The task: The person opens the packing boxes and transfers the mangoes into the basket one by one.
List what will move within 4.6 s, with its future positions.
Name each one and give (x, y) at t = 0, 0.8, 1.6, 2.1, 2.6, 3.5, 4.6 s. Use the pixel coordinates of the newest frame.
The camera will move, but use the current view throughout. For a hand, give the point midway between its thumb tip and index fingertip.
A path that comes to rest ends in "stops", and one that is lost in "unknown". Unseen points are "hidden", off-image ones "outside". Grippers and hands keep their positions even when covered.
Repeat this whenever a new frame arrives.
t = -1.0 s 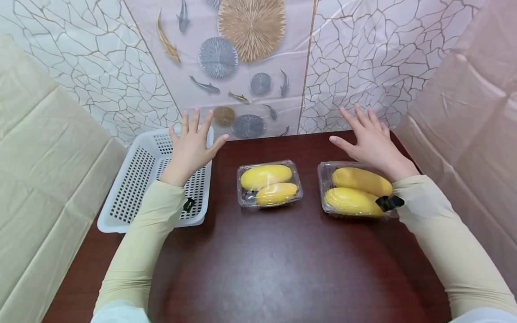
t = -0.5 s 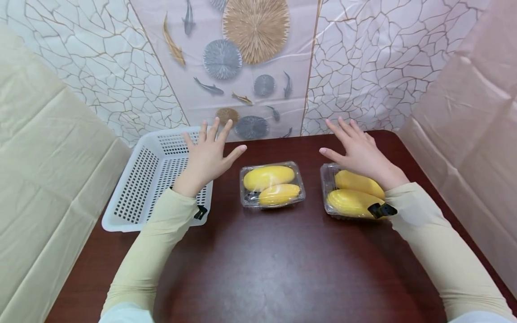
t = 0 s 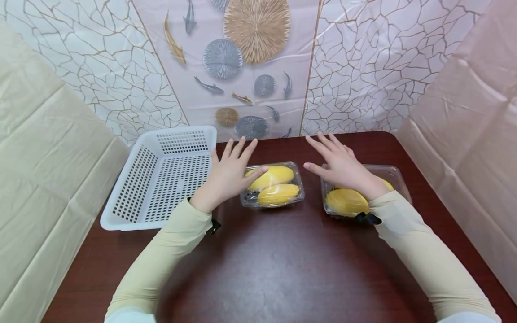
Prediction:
small clear plastic clamshell box: (272, 185) (272, 185) (272, 185) (272, 184) (272, 180) (275, 173) (275, 173)
left hand: (267, 154) (262, 166) (253, 177) (262, 188) (264, 185) (268, 175) (263, 174)
right hand: (310, 151) (296, 168) (292, 178) (291, 183) (291, 180) (294, 171) unknown

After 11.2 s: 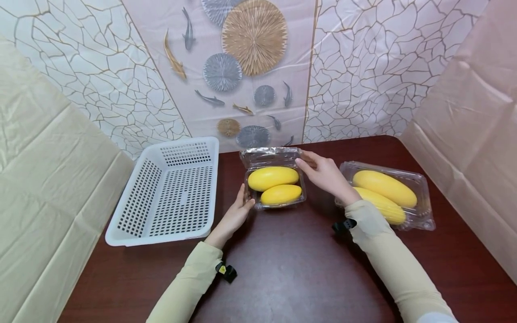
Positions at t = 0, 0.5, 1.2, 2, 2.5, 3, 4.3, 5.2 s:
left hand: (254, 190) (254, 193) (254, 192) (254, 193) (253, 192) (254, 192) (265, 187) (277, 195)
right hand: (303, 155) (299, 152) (296, 156) (294, 159) (299, 164) (300, 172) stops

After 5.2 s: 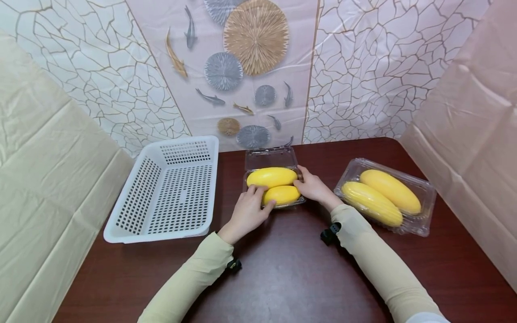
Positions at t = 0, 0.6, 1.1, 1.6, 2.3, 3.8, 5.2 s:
small yellow mango: (280, 195) (281, 194) (280, 194) (282, 195) (282, 194) (277, 193) (222, 145)
left hand: (277, 195) (278, 194) (281, 192) (288, 193) (289, 195) (285, 189) (228, 140)

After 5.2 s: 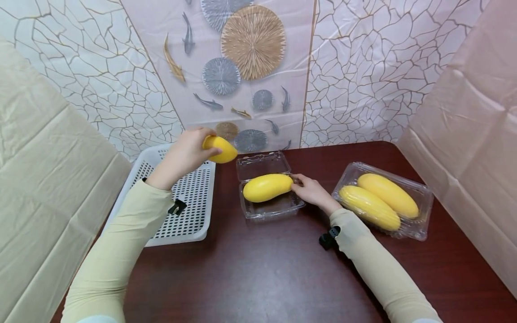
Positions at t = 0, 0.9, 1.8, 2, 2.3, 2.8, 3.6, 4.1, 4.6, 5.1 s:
small yellow mango: (219, 149) (195, 157) (195, 163) (195, 165) stops
left hand: (225, 144) (202, 151) (200, 156) (199, 158) (197, 158) (191, 163) (189, 148) (222, 125) (259, 126) (275, 154)

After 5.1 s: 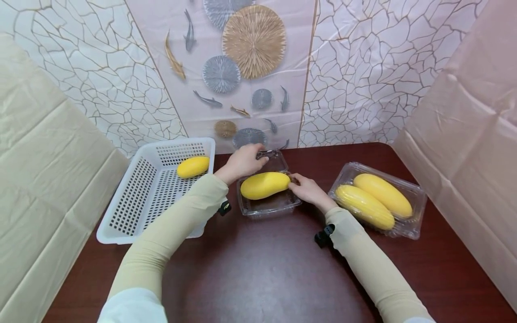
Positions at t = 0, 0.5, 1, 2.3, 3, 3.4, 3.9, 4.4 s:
large yellow mango: (265, 185) (266, 185) (266, 185) (266, 187) (266, 190) (267, 190) (269, 192) (272, 199)
left hand: (273, 153) (282, 175) (279, 183) (277, 184) (276, 187) (275, 188) (276, 194) (279, 199)

